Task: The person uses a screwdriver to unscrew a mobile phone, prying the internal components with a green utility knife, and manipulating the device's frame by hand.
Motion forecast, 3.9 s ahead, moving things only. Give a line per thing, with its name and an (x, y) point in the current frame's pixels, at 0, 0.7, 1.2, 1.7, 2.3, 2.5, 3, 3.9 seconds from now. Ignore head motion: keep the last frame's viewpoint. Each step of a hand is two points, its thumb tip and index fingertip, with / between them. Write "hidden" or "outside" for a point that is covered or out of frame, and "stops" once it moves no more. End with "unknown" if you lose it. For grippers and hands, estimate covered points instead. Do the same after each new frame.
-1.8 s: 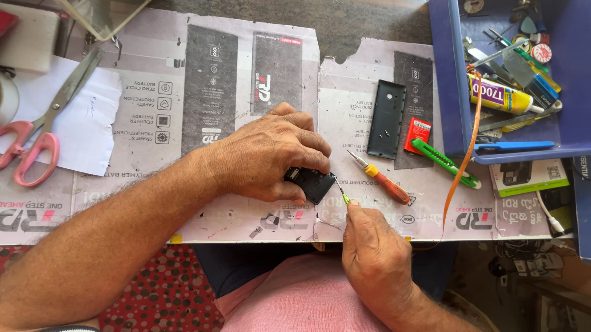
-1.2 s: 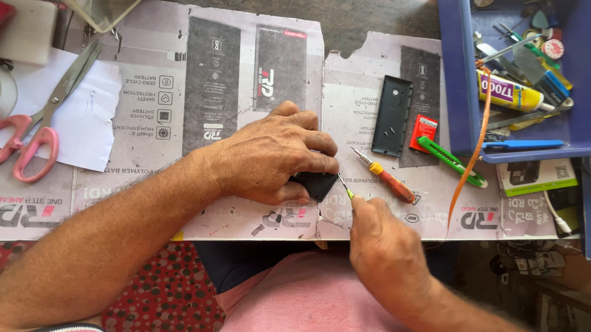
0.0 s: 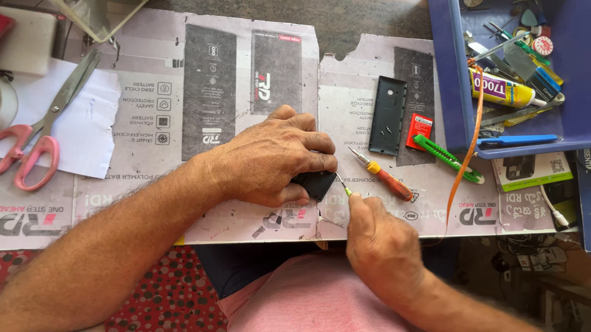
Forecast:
black mobile phone body: (310, 182) (311, 182) (311, 180) (310, 178) (312, 180) (309, 180) (302, 179) (302, 155)
thin yellow-green screwdriver: (348, 192) (348, 193) (356, 187) (366, 175) (381, 150) (393, 132) (432, 188) (433, 180)
orange-handled screwdriver: (382, 175) (382, 175) (382, 175) (382, 175) (382, 175) (382, 175) (382, 175) (393, 193)
left hand: (306, 208)/(337, 169) (305, 210)/(334, 170) (304, 204)/(334, 168) (307, 209)/(334, 139) (304, 214)/(321, 149) (301, 214)/(318, 159) (288, 199)/(328, 161) (302, 177)/(315, 137)
right hand: (355, 213)/(353, 193) (350, 210)/(353, 200) (365, 203)/(362, 191) (361, 183)/(363, 162) (372, 159)/(381, 160) (395, 139)/(402, 140) (428, 199)/(444, 184) (395, 205)/(397, 196)

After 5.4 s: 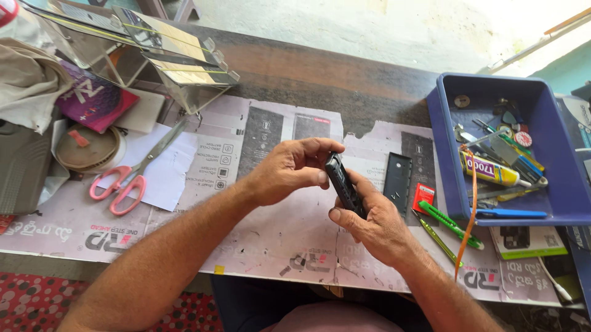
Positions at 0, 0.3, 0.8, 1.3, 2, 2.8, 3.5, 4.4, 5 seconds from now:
left hand: (323, 176)/(343, 151) (322, 169)/(337, 146) (318, 171)/(335, 161) (316, 171)/(332, 160) (316, 169)/(330, 161) (312, 171)/(328, 151) (325, 179)/(339, 162) (327, 194)/(343, 167) (315, 178)/(343, 165)
right hand: (332, 212)/(340, 173) (326, 206)/(341, 170) (328, 197)/(343, 178) (326, 196)/(340, 180) (334, 190)/(339, 177) (349, 183)/(340, 176) (356, 178)/(341, 171) (354, 176)/(348, 169) (343, 188)/(340, 173)

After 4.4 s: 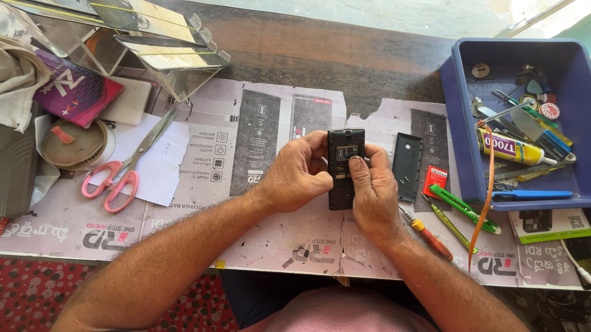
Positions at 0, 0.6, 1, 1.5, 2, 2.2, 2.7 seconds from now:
black mobile phone body: (346, 170) (336, 178) (339, 178) (351, 177) (354, 182) (354, 181) (358, 191)
left hand: (326, 180)/(344, 150) (312, 165)/(343, 149) (315, 174)/(338, 161) (318, 169)/(336, 160) (314, 174)/(335, 168) (314, 176)/(335, 168) (309, 197)/(336, 185)
right hand: (355, 160)/(349, 152) (343, 173)/(340, 158) (340, 175)/(342, 158) (340, 174)/(360, 158) (383, 156)/(378, 169) (379, 156)/(378, 170) (359, 167)/(383, 164)

